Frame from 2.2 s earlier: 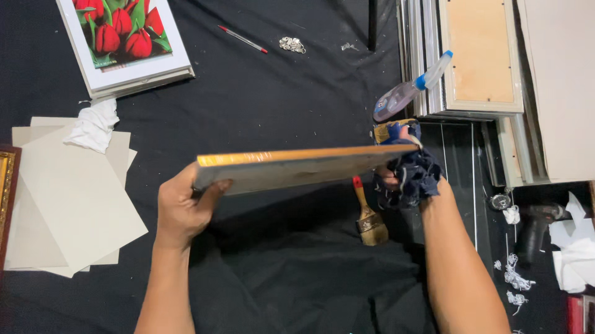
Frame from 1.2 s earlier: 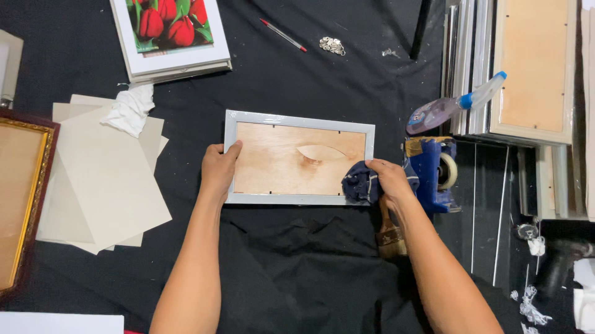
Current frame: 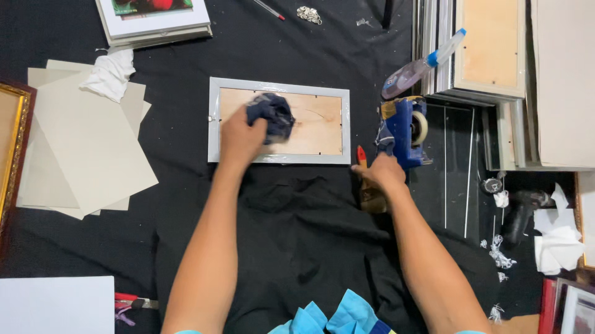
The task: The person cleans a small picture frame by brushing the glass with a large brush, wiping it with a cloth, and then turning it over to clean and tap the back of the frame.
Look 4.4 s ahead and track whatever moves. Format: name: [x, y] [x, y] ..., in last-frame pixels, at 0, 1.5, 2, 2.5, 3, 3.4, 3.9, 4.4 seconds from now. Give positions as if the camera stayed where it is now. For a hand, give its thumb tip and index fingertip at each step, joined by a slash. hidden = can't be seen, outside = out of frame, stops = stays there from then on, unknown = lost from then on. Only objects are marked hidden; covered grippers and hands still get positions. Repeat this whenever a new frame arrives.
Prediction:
dark blue cloth with white stripes: [271, 117] [157, 146] stops
left hand: [260, 120]/[259, 115] [345, 145]/[336, 157] [342, 148]/[340, 155] [341, 149]/[334, 161] [338, 122]/[337, 118] [344, 128]/[332, 113] [340, 131]/[340, 122] [364, 121]/[318, 98]
right hand: [351, 167]/[381, 161] [366, 149]/[368, 148] [351, 146]/[353, 152] [346, 148]/[353, 154] [349, 145]/[353, 144] stops

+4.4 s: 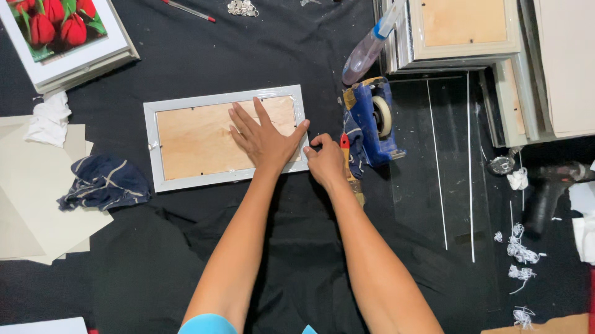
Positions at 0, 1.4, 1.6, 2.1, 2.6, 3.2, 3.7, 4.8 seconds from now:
left hand: [308, 120]/[255, 102] [314, 200]/[305, 160] [311, 197]/[301, 157] [307, 194]/[305, 159] [308, 186]/[300, 146] [309, 185]/[292, 142] [323, 187]/[323, 184] [302, 165]/[303, 165]
right hand: [306, 149]/[313, 146] [395, 149]/[395, 148] [400, 146]/[400, 145] [399, 163]/[402, 161] [398, 162]/[402, 162] [405, 165]/[405, 166] [328, 166]/[344, 141] [326, 156]/[332, 149]

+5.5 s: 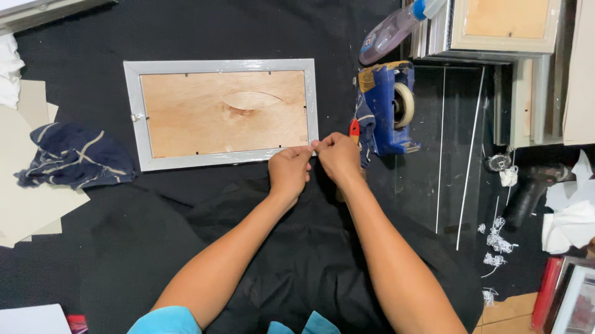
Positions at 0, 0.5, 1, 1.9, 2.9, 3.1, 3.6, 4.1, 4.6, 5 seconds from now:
left hand: [310, 149]/[311, 150] [292, 145]/[290, 139] [307, 106]/[296, 76] [309, 70]/[296, 53] [311, 120]/[295, 105] [313, 120]/[301, 115] [308, 115]/[296, 107] [307, 114]/[296, 107] [307, 109]/[294, 108] [310, 91]/[286, 58]
right hand: [317, 143]/[320, 149] [311, 148]/[321, 146] [418, 131]/[428, 129] [410, 157]/[414, 161] [413, 160]/[415, 163] [412, 160]/[414, 164] [415, 158]/[417, 163] [415, 161]/[417, 164] [411, 163]/[412, 161] [410, 160]/[410, 160]

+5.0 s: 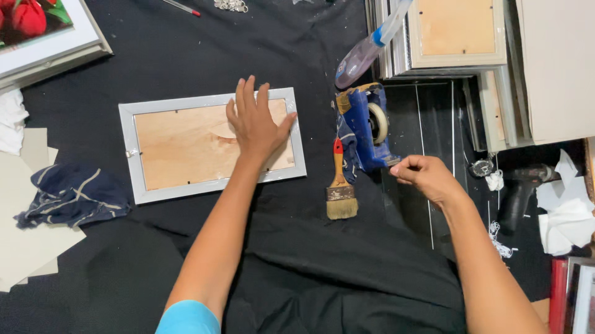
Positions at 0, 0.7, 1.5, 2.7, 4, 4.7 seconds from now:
left hand: [292, 115]/[267, 88] [276, 120]/[276, 108] [252, 74]/[266, 77] [248, 99]/[250, 90] [283, 122]/[282, 119] [262, 79]/[258, 82]
right hand: [394, 171]/[394, 170] [418, 170]/[418, 166] [389, 149]/[373, 144] [299, 117]/[289, 115] [352, 144]/[345, 138] [357, 141]/[347, 137]

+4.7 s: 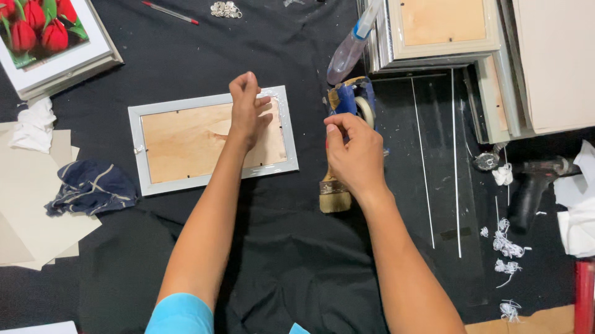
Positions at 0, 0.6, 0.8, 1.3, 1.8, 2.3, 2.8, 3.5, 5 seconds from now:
left hand: [248, 74]/[250, 78] [245, 64]/[255, 72] [236, 66]/[250, 71] [228, 67]/[249, 72] [263, 99]/[268, 103] [281, 110]/[283, 115] [281, 112]/[284, 114] [275, 109]/[277, 115] [291, 117]/[264, 118]
right hand: [333, 128]/[324, 125] [325, 128]/[319, 128] [295, 131]/[298, 122] [285, 117]/[286, 114] [288, 112]/[291, 115] [292, 112]/[288, 111] [295, 109]/[297, 104] [293, 106]/[295, 105] [301, 126]/[296, 119]

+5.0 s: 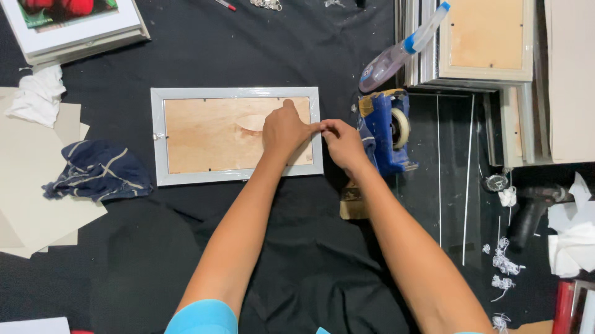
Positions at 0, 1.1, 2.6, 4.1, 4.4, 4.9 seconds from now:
left hand: [323, 124]/[294, 120] [299, 136]/[303, 125] [270, 94]/[297, 98] [277, 88]/[308, 103] [282, 91]/[311, 100] [291, 88]/[293, 100]
right hand: [326, 133]/[320, 125] [348, 152]/[345, 142] [322, 144]/[321, 134] [319, 129]/[319, 132] [326, 130]/[320, 128] [310, 141]/[310, 134]

